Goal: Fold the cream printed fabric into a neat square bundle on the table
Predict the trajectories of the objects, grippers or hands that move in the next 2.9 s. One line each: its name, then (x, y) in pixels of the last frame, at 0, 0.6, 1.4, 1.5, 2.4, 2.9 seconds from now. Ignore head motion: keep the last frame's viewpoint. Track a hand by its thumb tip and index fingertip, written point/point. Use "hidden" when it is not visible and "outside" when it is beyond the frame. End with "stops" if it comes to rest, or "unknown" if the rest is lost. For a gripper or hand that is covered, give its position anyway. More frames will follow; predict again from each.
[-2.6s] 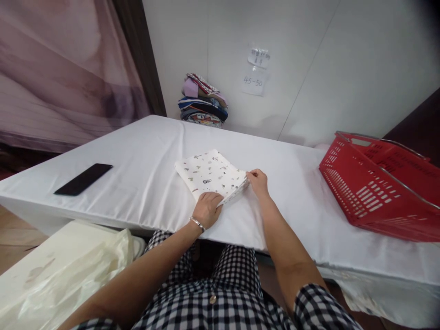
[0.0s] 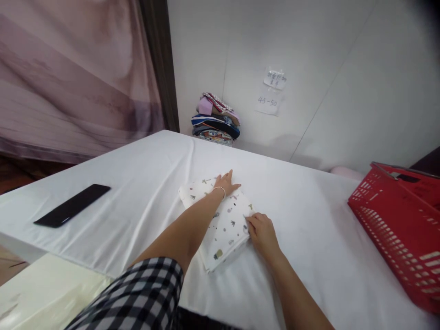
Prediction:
cream printed fabric: (220, 218) (217, 215) (219, 215) (220, 216) (227, 206) (227, 209)
left hand: (240, 184)/(232, 170) (247, 200)/(233, 178) (225, 177)/(215, 167) (219, 176)/(210, 168) unknown
right hand: (250, 222)/(244, 221) (251, 222)/(245, 217) (251, 223)/(244, 218) (251, 223)/(244, 218) (258, 224)/(259, 208) (257, 224)/(257, 210)

